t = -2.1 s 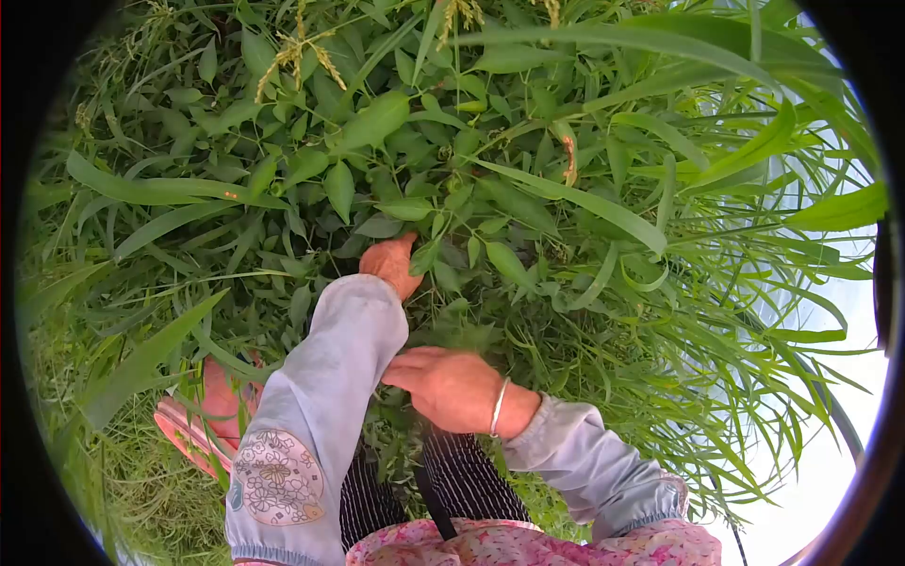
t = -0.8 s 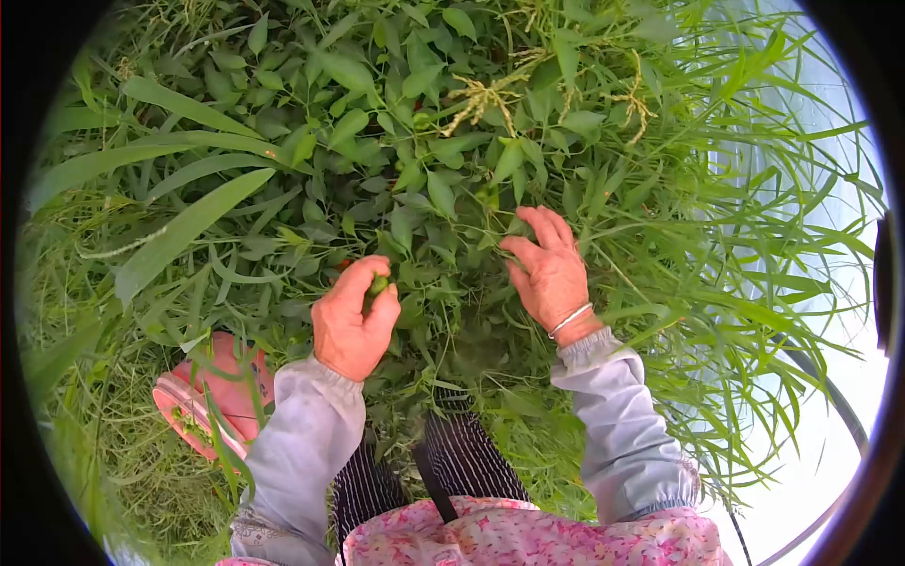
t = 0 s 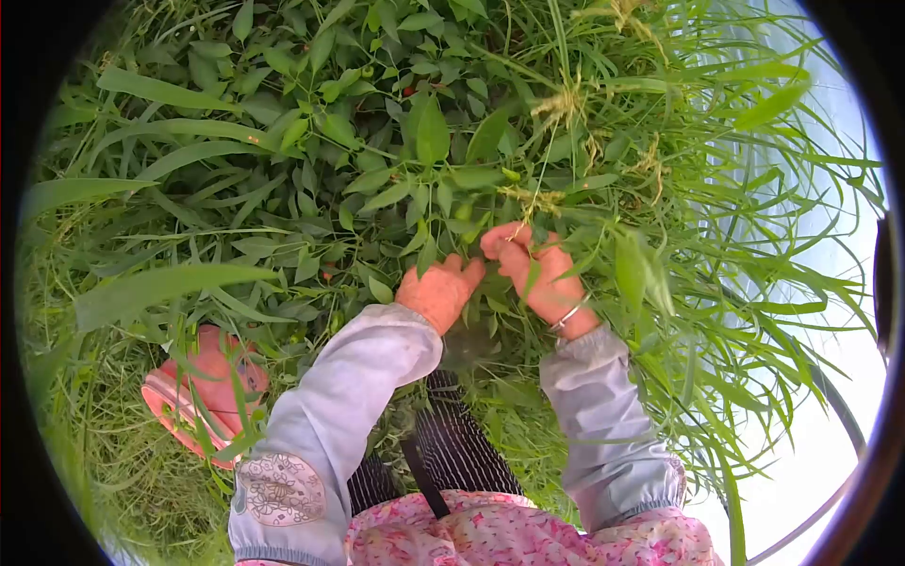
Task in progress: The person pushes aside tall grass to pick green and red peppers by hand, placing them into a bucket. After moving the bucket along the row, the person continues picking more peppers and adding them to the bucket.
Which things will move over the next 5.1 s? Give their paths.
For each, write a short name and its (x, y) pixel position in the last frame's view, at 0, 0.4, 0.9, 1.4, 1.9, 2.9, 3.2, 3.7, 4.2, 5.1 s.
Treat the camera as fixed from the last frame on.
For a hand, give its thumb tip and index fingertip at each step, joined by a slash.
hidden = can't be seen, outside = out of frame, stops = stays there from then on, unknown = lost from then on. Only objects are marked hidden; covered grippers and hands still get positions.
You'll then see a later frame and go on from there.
handful of green and reddish peppers: hidden hidden hidden (564, 323) (447, 240) hidden hidden (466, 211) (462, 215) (417, 283)
left hand: (457, 289)/(466, 271) (447, 301)/(462, 282) (419, 300)/(445, 280) (402, 307)/(432, 286) (405, 304)/(428, 287) (403, 304)/(421, 284) (401, 306)/(419, 284) (406, 316)/(419, 298) (401, 320)/(409, 302) (375, 337)/(398, 310)
right hand: (497, 251)/(491, 245) (508, 231)/(517, 216) (517, 229)/(518, 208) (529, 312)/(517, 307) (441, 222)/(442, 227) (452, 201)/(455, 192) (457, 206)/(456, 203) (449, 219)/(445, 206) (446, 225)/(450, 212) (416, 299)/(404, 257)

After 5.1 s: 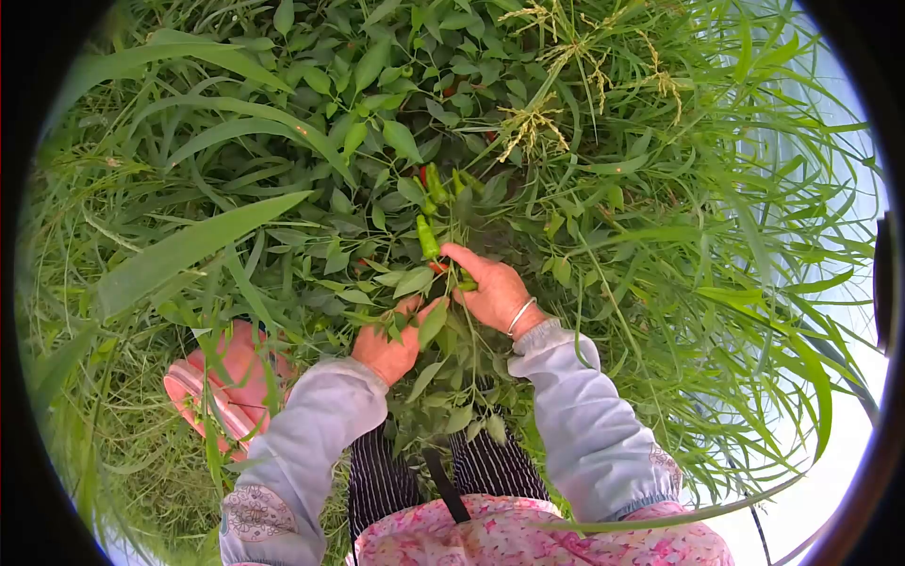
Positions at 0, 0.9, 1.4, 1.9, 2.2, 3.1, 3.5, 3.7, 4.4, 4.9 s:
handful of green peppers: hidden hidden (413, 259) (424, 236) (425, 233) (447, 253) hidden hidden hidden hidden
handful of green and reddish peppers: (455, 276) (450, 282) (449, 290) (435, 284) (429, 284) (474, 289) (496, 292) (534, 258) (459, 182) (459, 194)
left hand: (411, 330)/(435, 302) (466, 296)/(459, 282) (423, 219)/(423, 228) (432, 196)/(409, 194) (456, 199)/(430, 193) (451, 265)/(443, 232) (438, 270)/(454, 244) (439, 277)/(450, 256) (440, 281)/(446, 263) (433, 278)/(444, 254)
right hand: (454, 293)/(443, 249) (446, 293)/(439, 252) (441, 293)/(434, 255) (435, 295)/(427, 259) (432, 297)/(423, 259) (449, 299)/(447, 281) (510, 302)/(496, 253) (505, 273)/(503, 239) (442, 208)/(456, 178) (443, 218)/(448, 196)

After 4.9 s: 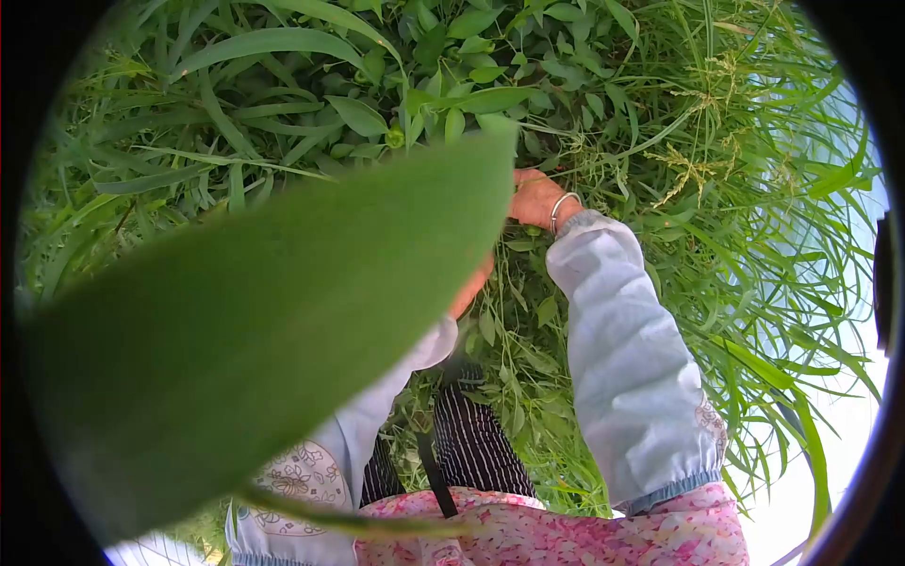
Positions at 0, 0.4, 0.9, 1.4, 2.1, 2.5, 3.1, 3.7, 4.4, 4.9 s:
pink plastic bucket: (193, 346) (193, 346) (193, 346) (193, 346) (193, 346) (193, 346) (193, 346) (195, 369) (217, 334) (213, 344)
handful of green peppers: hidden hidden hidden (435, 464) outside (244, 551) (184, 437) hidden hidden hidden
handful of green and reddish peppers: (506, 188) (508, 201) (591, 226) (641, 462) outside (240, 558) (173, 431) hidden hidden hidden
left hand: (454, 268)/(471, 245) (461, 276)/(481, 253) (467, 285)/(494, 249) (454, 473)/(445, 439) outside (227, 548)/(227, 528) (180, 438)/(181, 425) (215, 427)/(224, 416) (210, 412)/(195, 389) (208, 408)/(191, 390)
right hand: (484, 210)/(487, 185) (493, 225)/(491, 193) (579, 218)/(582, 193) (680, 451)/(658, 411) outside (225, 560)/(219, 534) (182, 447)/(168, 415) (193, 397)/(200, 362) (259, 399)/(257, 374) (265, 402)/(280, 371)

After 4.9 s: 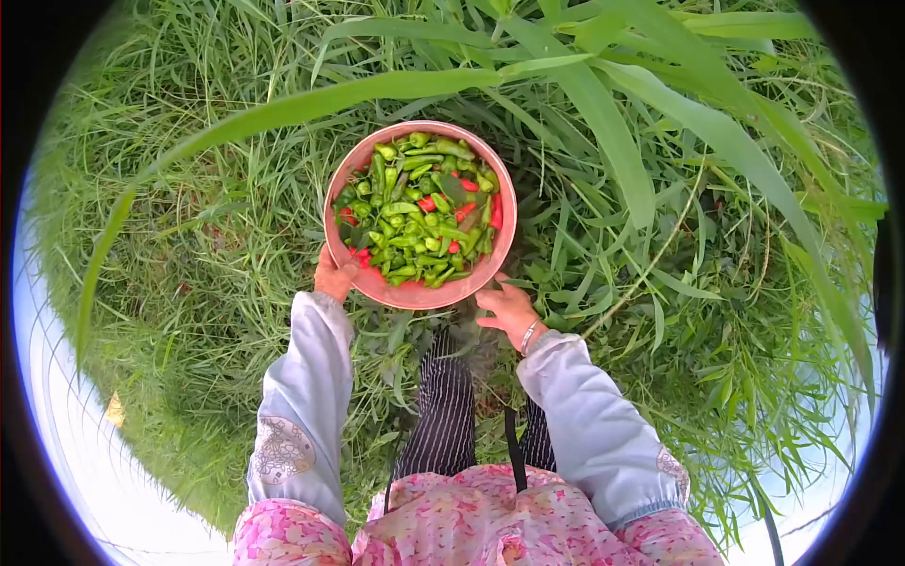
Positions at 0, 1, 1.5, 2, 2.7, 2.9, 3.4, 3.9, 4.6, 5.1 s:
left hand: (354, 265)/(341, 237) (358, 255)/(352, 252) (348, 343)/(357, 327) (322, 373)/(327, 371) (404, 354)/(412, 338) (458, 371)/(465, 355) (725, 241)/(741, 225) (403, 16)/outside outside (737, 293)/(738, 286)
right hand: (476, 294)/(487, 279) (557, 421)/(552, 404) (566, 431)/(562, 392) (535, 450)/(540, 412) (617, 487)/(619, 461) (637, 467)/(634, 442) (751, 298)/(766, 274) (691, 330)/(701, 300) (688, 334)/(695, 305) (683, 331)/(690, 309)

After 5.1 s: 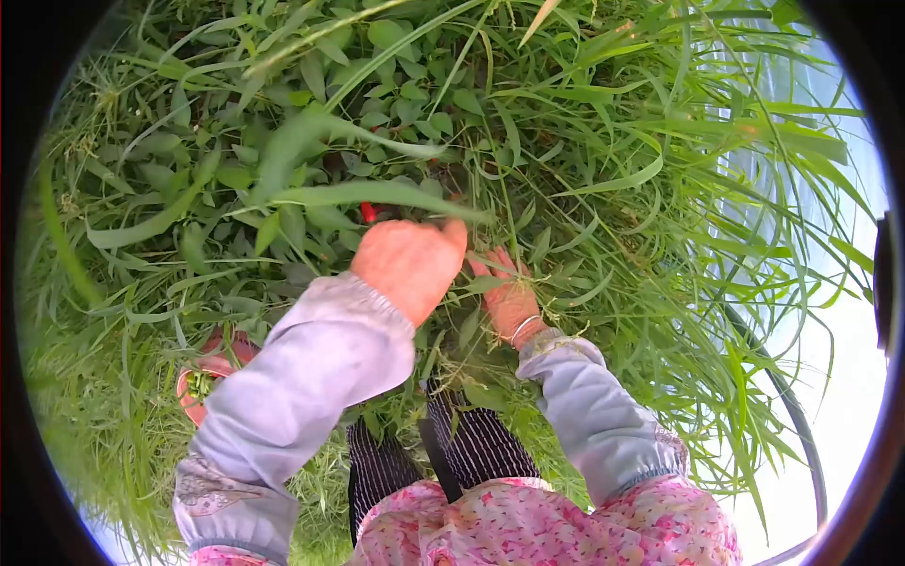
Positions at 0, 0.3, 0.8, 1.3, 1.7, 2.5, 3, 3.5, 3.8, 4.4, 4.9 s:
left hand: (436, 257)/(430, 245) (447, 288)/(446, 251) (432, 290)/(438, 247) (412, 284)/(408, 239) (410, 297)/(401, 239) (395, 320)/(388, 273) (372, 349)/(361, 296) (211, 382)/(222, 371) (162, 264)/(172, 249) (326, 398)/(309, 375) (304, 392)/(309, 364)
right hand: (486, 289)/(473, 257) (492, 321)/(473, 281) (468, 296)/(450, 264) (464, 285)/(448, 252) (461, 290)/(449, 257) (359, 200)/(370, 175) (319, 221)/(308, 192) (325, 269)/(317, 254) (323, 268)/(307, 253) (331, 273)/(303, 251) (333, 273)/(321, 263)

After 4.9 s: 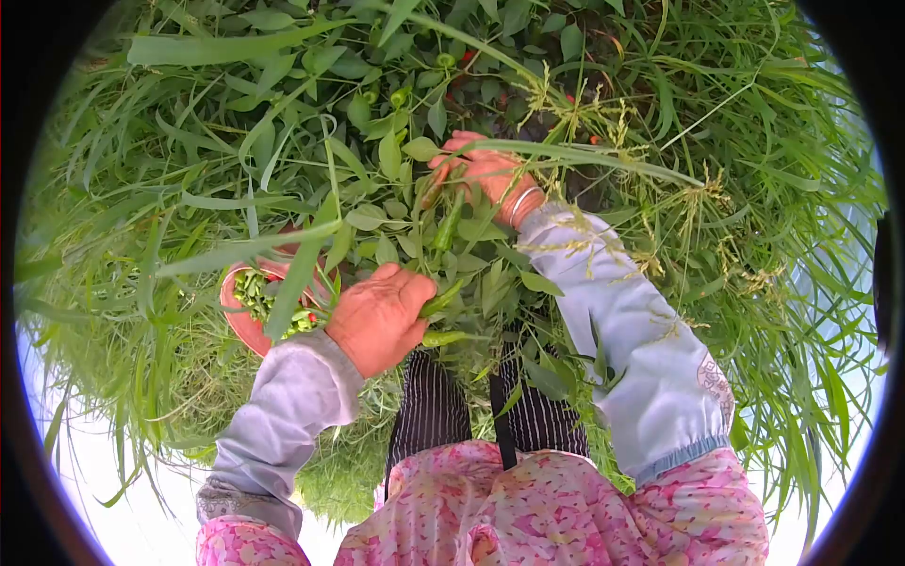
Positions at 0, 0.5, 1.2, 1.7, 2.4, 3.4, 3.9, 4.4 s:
small bunch of green and orange peppers: (441, 300) (428, 338) (470, 243) (431, 191) (432, 218) (267, 329) hidden hidden
left hand: (412, 321)/(429, 290) (431, 325)/(417, 320) (477, 260)/(461, 239) (445, 205)/(421, 197) (461, 226)/(445, 219) (290, 325)/(284, 320) (407, 243)/(411, 228) (377, 106)/(367, 109)
right hand: (461, 195)/(450, 181) (460, 191)/(443, 177) (463, 192)/(439, 166) (479, 199)/(446, 166) (478, 199)/(453, 169) (479, 195)/(453, 172) (477, 204)/(450, 176) (480, 187)/(450, 143)

